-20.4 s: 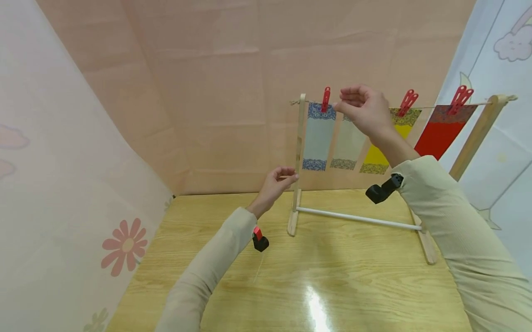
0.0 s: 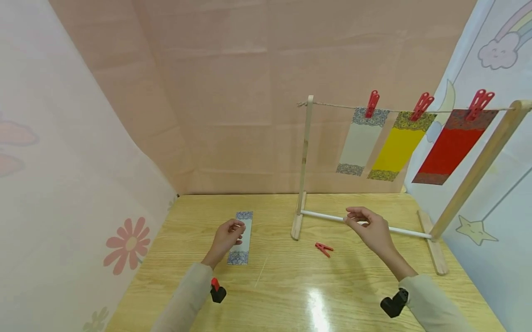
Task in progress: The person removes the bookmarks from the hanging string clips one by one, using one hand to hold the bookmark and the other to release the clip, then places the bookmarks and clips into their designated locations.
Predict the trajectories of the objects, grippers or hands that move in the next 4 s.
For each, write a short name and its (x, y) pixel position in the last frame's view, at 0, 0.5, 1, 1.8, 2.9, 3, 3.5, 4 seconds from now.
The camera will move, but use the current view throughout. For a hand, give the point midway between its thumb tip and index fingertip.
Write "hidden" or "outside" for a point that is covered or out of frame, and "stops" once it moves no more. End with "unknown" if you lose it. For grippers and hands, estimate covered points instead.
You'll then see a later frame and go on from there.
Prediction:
left hand: (247, 229) (251, 225) (258, 220) (272, 210) (287, 193) (288, 192) (292, 188) (296, 184)
right hand: (352, 217) (354, 207) (358, 201) (364, 184) (376, 154) (378, 152) (383, 136) (384, 123)

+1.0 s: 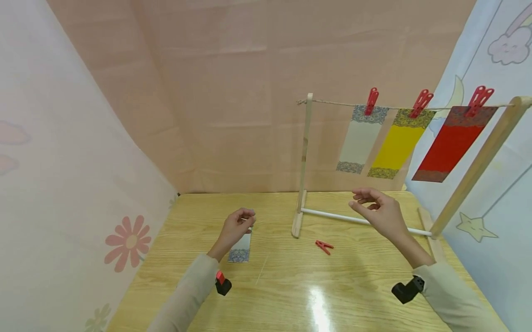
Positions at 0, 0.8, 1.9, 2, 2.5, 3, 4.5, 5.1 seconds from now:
left hand: (258, 219) (272, 208) (287, 191) (288, 191) (292, 186) (296, 183) (313, 173) (319, 169)
right hand: (358, 199) (363, 182) (376, 151) (377, 150) (382, 134) (383, 121) (388, 90) (383, 89)

